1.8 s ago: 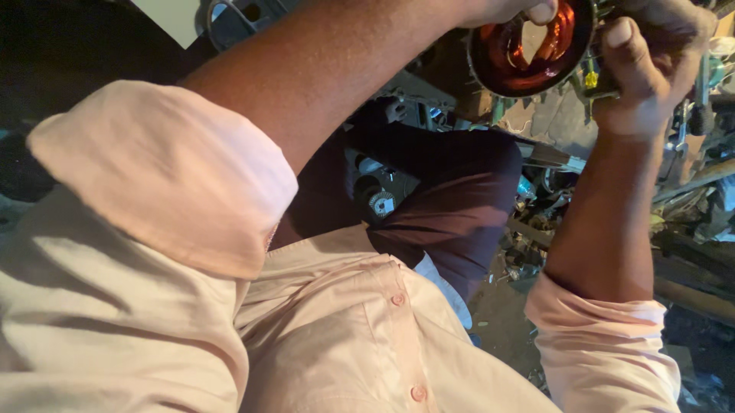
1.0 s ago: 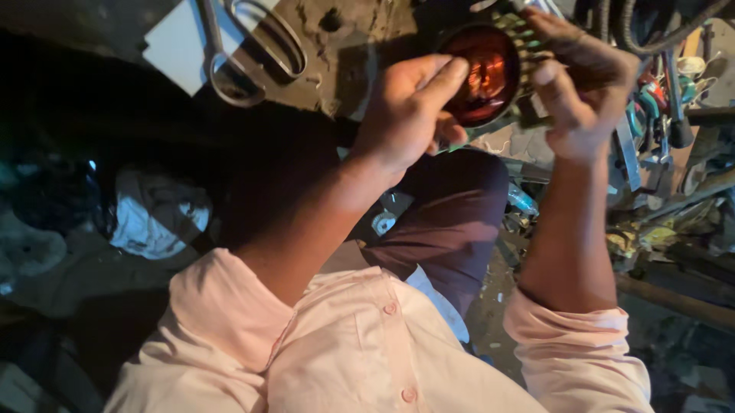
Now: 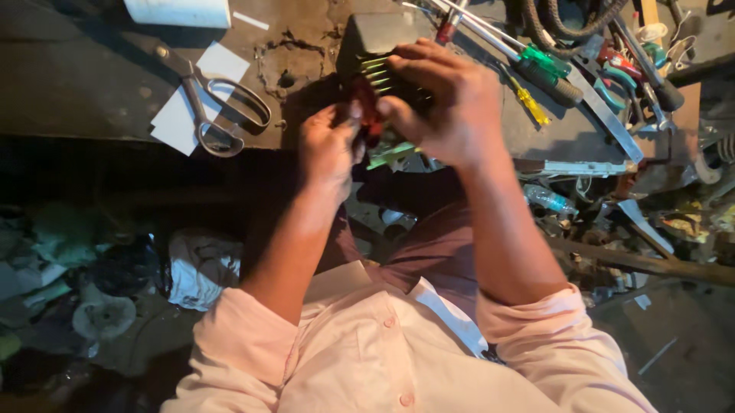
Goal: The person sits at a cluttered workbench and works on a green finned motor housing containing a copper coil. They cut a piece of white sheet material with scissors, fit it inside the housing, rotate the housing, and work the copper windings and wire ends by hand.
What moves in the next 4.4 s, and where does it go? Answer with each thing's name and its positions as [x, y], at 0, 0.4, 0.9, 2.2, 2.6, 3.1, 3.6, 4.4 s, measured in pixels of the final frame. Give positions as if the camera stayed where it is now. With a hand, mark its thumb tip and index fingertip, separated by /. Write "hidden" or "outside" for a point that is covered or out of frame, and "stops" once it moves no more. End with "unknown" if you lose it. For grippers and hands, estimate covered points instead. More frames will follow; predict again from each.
green finned motor housing with copper coil: [393, 98] [360, 72] [348, 70] stops
thin copper wire ends: hidden hidden [400, 156] hidden hidden hidden [364, 141] hidden
left hand: [359, 103]/[367, 114] [343, 110]/[333, 77] [297, 50]/[287, 24] [355, 156]/[356, 125] [344, 145]/[352, 121] [335, 151]/[350, 117] [345, 166]/[337, 124] [353, 112]/[279, 56]
right hand: [385, 102]/[400, 57] [371, 82]/[382, 57] [433, 169]/[431, 159] [378, 148]/[381, 133] [367, 134]/[381, 130] [369, 127]/[386, 122] [381, 153]/[379, 122] [368, 131]/[384, 121]

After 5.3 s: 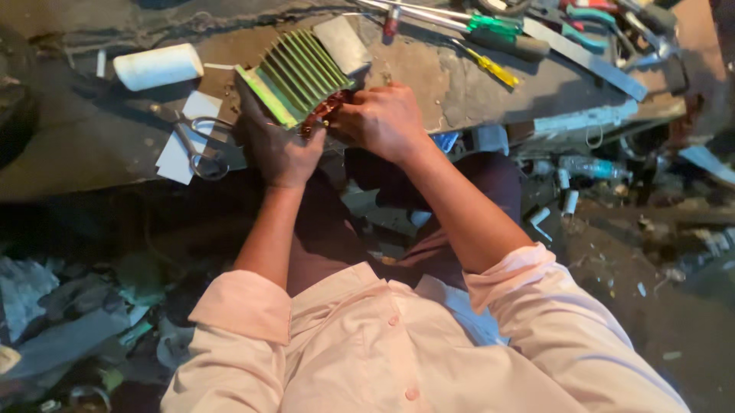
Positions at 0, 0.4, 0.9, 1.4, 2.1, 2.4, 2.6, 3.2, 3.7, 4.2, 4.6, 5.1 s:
thin copper wire ends: hidden hidden [335, 135] [347, 116] [344, 121] [348, 127] [353, 124] [347, 121] [335, 138] [333, 133] [332, 129] [336, 126]
left hand: [319, 120]/[236, 79] [318, 127]/[237, 85] [344, 153]/[346, 162] [329, 152]/[333, 159] [352, 153]/[344, 131] [345, 141]/[339, 126] [351, 139]/[343, 125] [336, 142]/[332, 135] [328, 147]/[320, 139] [332, 151]/[323, 143] [338, 158]/[326, 137] [335, 157]/[320, 143]
right hand: [333, 132]/[338, 115] [355, 129]/[346, 119] [344, 130]/[352, 118] [348, 113]/[360, 122] [362, 130]/[359, 110] [366, 138]/[359, 126] [365, 132]/[366, 121] [351, 137]/[354, 134] [341, 140]/[354, 122] [339, 135]/[355, 121] [341, 141]/[348, 122] [346, 137]/[350, 130]

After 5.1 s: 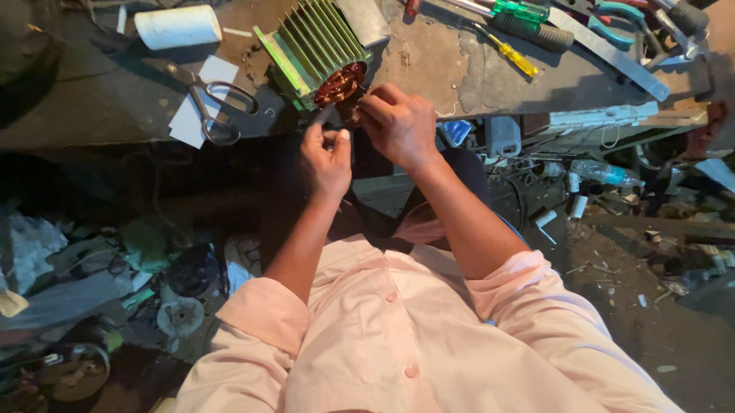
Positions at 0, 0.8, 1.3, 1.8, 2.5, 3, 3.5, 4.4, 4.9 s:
thin copper wire ends: [349, 101] [348, 101] [353, 100] [351, 95] [366, 91] hidden hidden [341, 100] [348, 105]
left hand: [345, 134]/[332, 119] [330, 119]/[291, 104] [339, 104]/[282, 77] [340, 103]/[275, 72] [342, 107]/[276, 76] [344, 121]/[280, 83] [345, 118]/[283, 80] [331, 113]/[279, 76] [353, 129]/[349, 123]
right hand: [358, 113]/[363, 106] [352, 105]/[366, 102] [356, 105]/[362, 100] [353, 99]/[362, 96] [388, 99]/[378, 87] [369, 105]/[354, 86] [359, 102]/[357, 91] [364, 113]/[360, 81] [378, 97]/[385, 68]

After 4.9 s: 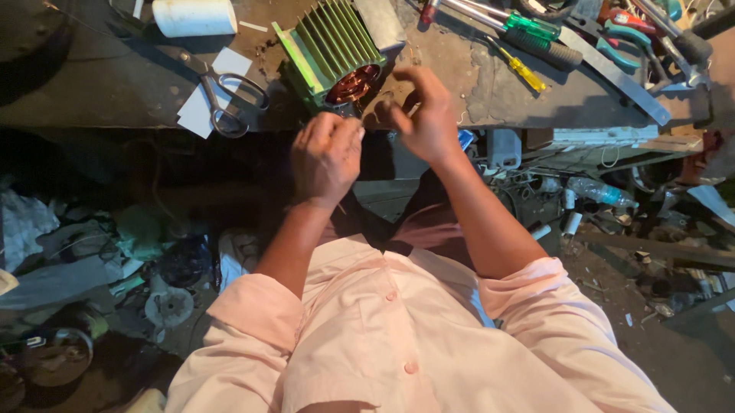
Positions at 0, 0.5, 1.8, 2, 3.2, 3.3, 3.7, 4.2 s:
thin copper wire ends: [358, 108] [364, 126] [345, 121] [348, 120] [362, 110] [363, 109] [355, 113] [365, 104]
left hand: [362, 131]/[358, 125] [378, 182]/[378, 167] [350, 122]/[359, 133] [346, 125]/[361, 128] [385, 102]/[388, 113] [382, 106]/[385, 119] [372, 134]/[370, 131] [366, 127]/[366, 125]
right hand: [388, 102]/[397, 74] [348, 117]/[370, 103] [364, 150]/[368, 122] [349, 121]/[344, 89] [410, 137]/[407, 131] [412, 132]/[409, 128] [357, 125]/[372, 107] [383, 129]/[375, 107]

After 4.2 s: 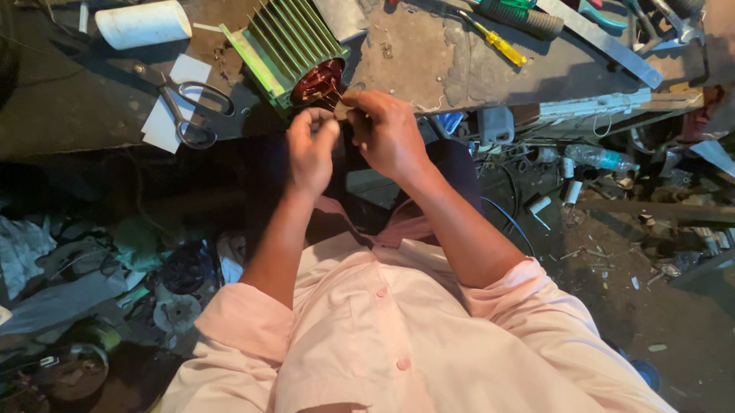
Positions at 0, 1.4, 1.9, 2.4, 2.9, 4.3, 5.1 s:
thin copper wire ends: [335, 98] [337, 91] [342, 95] [320, 102] hidden [330, 117] [365, 150]
left hand: [339, 121]/[340, 120] [333, 105]/[345, 100] [337, 108]/[346, 104] [328, 106]/[335, 97] [290, 123]/[315, 109] [334, 137]/[336, 129] [317, 133]/[322, 130]
right hand: [356, 123]/[344, 101] [341, 79]/[347, 74] [360, 106]/[372, 70] [314, 175]/[333, 96] [296, 147]/[312, 95] [337, 90]/[333, 84] [422, 166]/[419, 161]

